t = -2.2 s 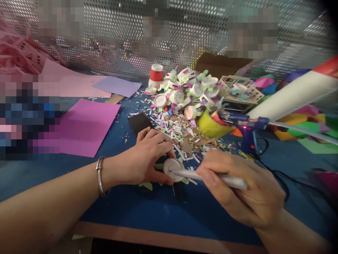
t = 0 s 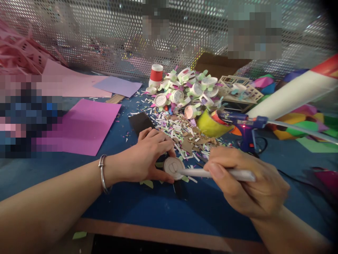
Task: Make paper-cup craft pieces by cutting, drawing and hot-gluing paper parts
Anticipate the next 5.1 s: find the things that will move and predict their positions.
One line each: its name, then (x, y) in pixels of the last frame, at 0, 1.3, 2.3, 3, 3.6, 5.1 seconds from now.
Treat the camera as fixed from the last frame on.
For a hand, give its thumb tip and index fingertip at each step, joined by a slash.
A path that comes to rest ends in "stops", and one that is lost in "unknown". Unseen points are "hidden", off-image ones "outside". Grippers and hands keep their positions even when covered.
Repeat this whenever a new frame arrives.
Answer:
white pen: (215, 174) (210, 170) (211, 168) (212, 173) (214, 170) (211, 176)

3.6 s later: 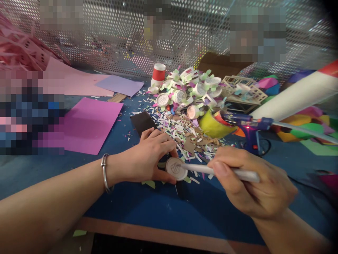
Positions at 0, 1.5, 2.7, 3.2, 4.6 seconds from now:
white pen: (219, 171) (216, 177) (219, 178) (222, 175) (216, 175)
right hand: (215, 162)/(212, 166) (211, 167)/(210, 176) (214, 167)/(212, 174) (217, 163)/(215, 170) (213, 165)/(210, 169)

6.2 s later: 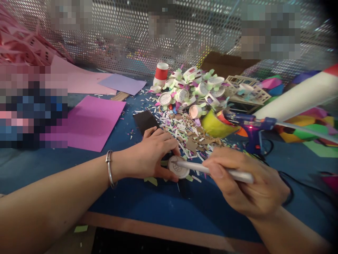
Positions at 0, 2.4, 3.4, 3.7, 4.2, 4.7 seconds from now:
white pen: (213, 171) (224, 164) (222, 168) (216, 169) stops
right hand: (210, 163)/(208, 168) (220, 151)/(218, 162) (216, 158)/(212, 162) (210, 160)/(208, 165) (211, 157)/(208, 163) (211, 157)/(209, 162)

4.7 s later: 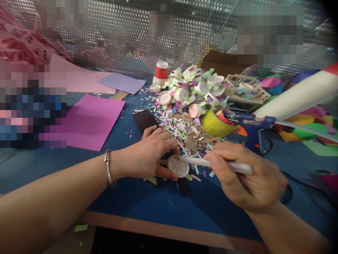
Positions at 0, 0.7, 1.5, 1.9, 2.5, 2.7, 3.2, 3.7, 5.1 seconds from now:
white pen: (214, 164) (218, 163) (224, 166) (227, 168) (226, 169) (226, 170) (225, 172) (234, 169) (228, 168)
right hand: (211, 155)/(208, 160) (213, 154)/(211, 159) (218, 155)/(216, 160) (221, 156)/(219, 162) (222, 156)/(223, 167) (218, 158)/(218, 169) (216, 160)/(221, 175) (227, 155)/(231, 174) (223, 156)/(227, 173)

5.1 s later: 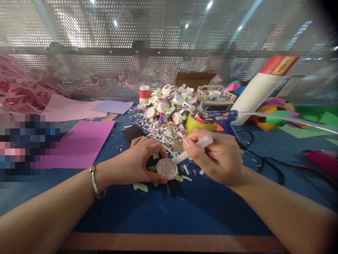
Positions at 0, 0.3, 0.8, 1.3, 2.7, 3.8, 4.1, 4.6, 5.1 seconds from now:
white pen: (192, 151) (195, 153) (194, 157) (195, 155) (192, 160) (192, 161) (190, 161) stops
right hand: (185, 142)/(194, 156) (187, 142)/(195, 158) (185, 147)/(194, 163) (186, 145)/(193, 160) (184, 150)/(192, 165) (183, 151)/(192, 166) (182, 152)/(189, 166) (182, 150)/(188, 164) (181, 152)/(187, 164)

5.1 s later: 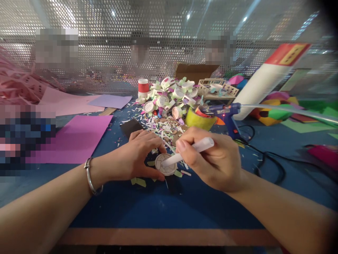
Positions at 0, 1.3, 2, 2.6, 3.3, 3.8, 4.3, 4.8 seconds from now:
white pen: (187, 153) (184, 149) (186, 149) (186, 146) (184, 147) (186, 147) (189, 143) (197, 145)
right hand: (180, 145)/(185, 159) (176, 140)/(179, 154) (179, 139)/(181, 154) (179, 137)/(181, 150) (176, 139)/(180, 152) (178, 138)/(182, 151) (181, 138)/(186, 147) (188, 147)/(192, 149)

